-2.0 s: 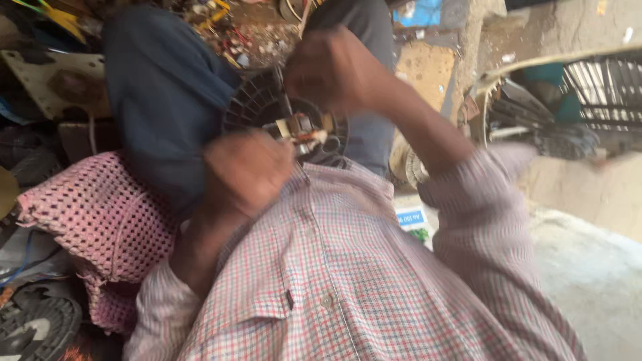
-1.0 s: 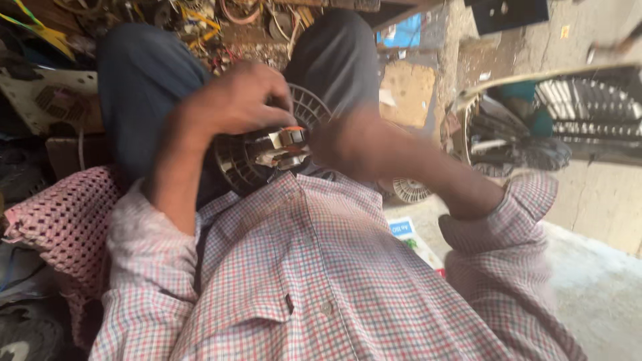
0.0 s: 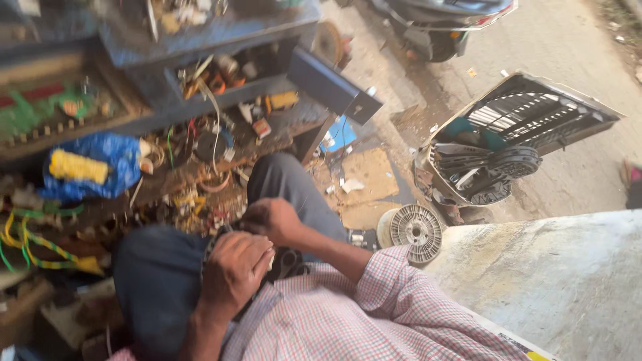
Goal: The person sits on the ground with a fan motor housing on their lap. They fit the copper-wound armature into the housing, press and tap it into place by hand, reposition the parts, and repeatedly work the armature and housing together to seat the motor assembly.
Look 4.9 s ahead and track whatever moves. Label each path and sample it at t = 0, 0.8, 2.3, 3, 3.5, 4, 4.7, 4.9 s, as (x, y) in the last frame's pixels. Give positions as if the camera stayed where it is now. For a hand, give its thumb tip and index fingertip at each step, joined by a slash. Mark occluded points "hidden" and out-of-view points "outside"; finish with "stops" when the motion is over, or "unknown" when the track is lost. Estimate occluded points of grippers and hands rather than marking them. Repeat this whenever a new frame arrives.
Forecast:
black round motor housing with copper-wound core: (269, 261) (252, 257) (249, 267) (256, 262) (250, 257) (238, 252) (236, 252) (248, 250)
left hand: (269, 251)/(265, 245) (242, 263)/(236, 256) (241, 268)/(232, 266) (251, 238)/(242, 240) (259, 282)/(255, 285) (243, 239)/(239, 239) (252, 270)/(243, 256) (245, 279)/(234, 275)
right hand: (245, 225)/(246, 219) (243, 225)/(244, 218) (243, 230)/(242, 222) (274, 211)/(272, 208) (253, 231)/(251, 228) (292, 294)/(290, 287) (278, 272)/(275, 270) (247, 211)/(243, 208)

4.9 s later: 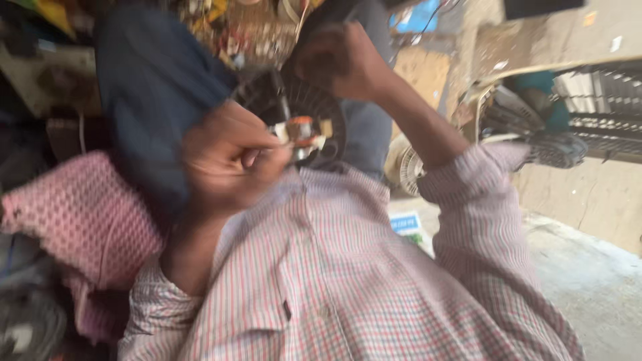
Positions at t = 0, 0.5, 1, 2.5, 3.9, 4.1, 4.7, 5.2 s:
black round motor housing with copper-wound core: (291, 124) (274, 131) (286, 130) (289, 126) (301, 129) (285, 135) (286, 133) (308, 134)
left hand: (275, 157)/(263, 145) (288, 174)/(288, 164) (306, 98)/(302, 94) (290, 166)/(275, 159) (294, 106)/(278, 107) (324, 109)/(320, 95) (320, 91)/(312, 78) (299, 114)/(284, 110)
right hand: (304, 68)/(300, 61) (311, 141)/(310, 137) (330, 178)/(327, 173) (296, 94)/(290, 93) (320, 71)/(324, 68) (348, 159)/(344, 162) (346, 141)/(336, 140) (320, 65)/(327, 60)

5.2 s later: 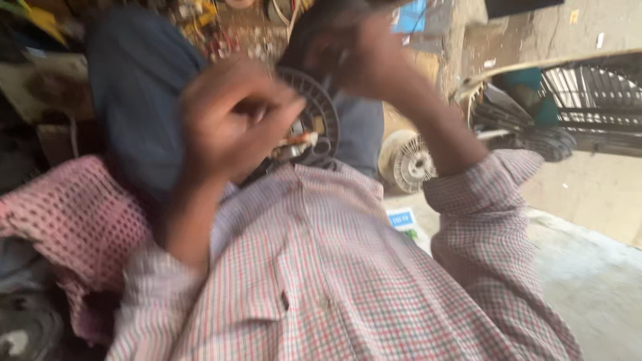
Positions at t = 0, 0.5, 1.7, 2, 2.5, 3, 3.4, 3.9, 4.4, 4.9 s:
black round motor housing with copper-wound core: (297, 132) (280, 124) (272, 128) (286, 133) (285, 124) (285, 126) (279, 131) (279, 133) (282, 124) (285, 128)
left hand: (287, 112)/(272, 108) (274, 152)/(266, 151) (291, 171)/(288, 159) (306, 95)/(292, 82) (275, 132)/(263, 124) (308, 160)/(308, 157) (300, 67)/(298, 61) (283, 111)/(287, 103) (276, 162)/(270, 160) (295, 122)/(294, 106)
right hand: (308, 63)/(314, 59) (295, 101)/(293, 95) (307, 126)/(291, 120) (339, 56)/(348, 48) (295, 80)/(295, 76) (317, 136)/(314, 130) (340, 105)/(335, 103) (337, 181)/(329, 175) (282, 99)/(285, 92) (316, 191)/(305, 186)

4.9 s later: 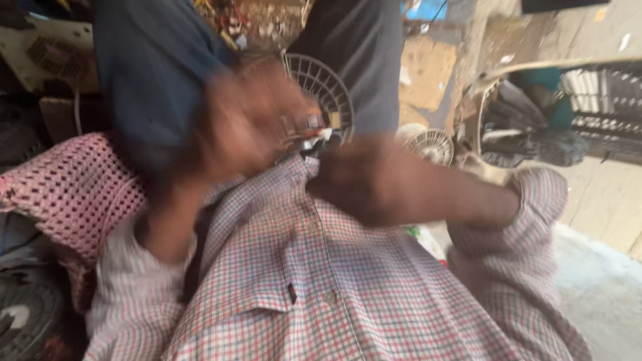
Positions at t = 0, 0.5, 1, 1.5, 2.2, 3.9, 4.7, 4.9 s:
black round motor housing with copper-wound core: (301, 120) (288, 124) (302, 124) (291, 112) (298, 117) hidden (243, 113) (238, 104)
left hand: (311, 115)/(312, 99) (327, 91)/(320, 73) (305, 101)/(290, 94) (290, 152)/(287, 148) (287, 150)/(281, 151) unknown
right hand: (327, 187)/(316, 181) (349, 135)/(344, 133) (337, 51)/(343, 46) (313, 97)/(308, 89) (300, 89)/(293, 80) (338, 132)/(349, 105) unknown

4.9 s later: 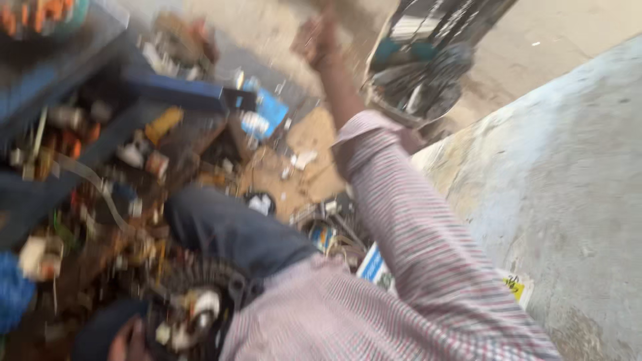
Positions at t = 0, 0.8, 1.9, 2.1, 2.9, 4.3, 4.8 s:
black round motor housing with copper-wound core: (195, 311) (196, 306) (196, 314) (195, 314) (195, 301) (203, 298) (201, 298)
left hand: (131, 291)/(130, 284) (149, 271)/(153, 267) (144, 280)/(141, 274) (148, 279)/(145, 274) (155, 266)/(155, 263) (148, 276)/(147, 271) (149, 274)/(147, 269)
right hand: outside (350, 3)/(331, 44) (334, 164)/(311, 184) (344, 155)/(315, 179) (270, 160)/(287, 138) (271, 262)/(279, 223) (270, 262)/(276, 224)

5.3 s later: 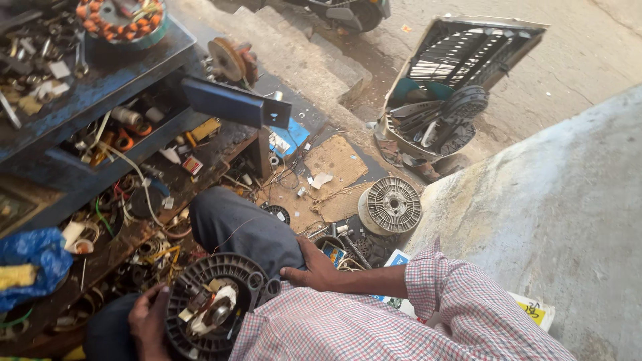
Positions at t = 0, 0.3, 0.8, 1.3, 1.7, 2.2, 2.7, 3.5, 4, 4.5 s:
black round motor housing with copper-wound core: (214, 305) (217, 307) (219, 300) (221, 299) (212, 290) (200, 296) (207, 296) (201, 294) (210, 297) (199, 298)
left hand: (169, 270)/(165, 267) (170, 271)/(168, 266) (168, 271)/(167, 267) (144, 280)/(144, 273) (209, 309)/(200, 309) (187, 299)/(182, 295) (224, 313)/(220, 320) (200, 307)/(194, 311) (230, 308)/(221, 312) (200, 275)/(196, 274)
right hand: (283, 272)/(291, 238) (285, 270)/(292, 237) (285, 266)/(289, 234) (285, 262)/(295, 231) (239, 258)/(224, 247) (216, 262)/(214, 259) (211, 269)/(207, 264) (194, 261)/(193, 258) (209, 266)/(204, 262) (268, 300)/(261, 302)

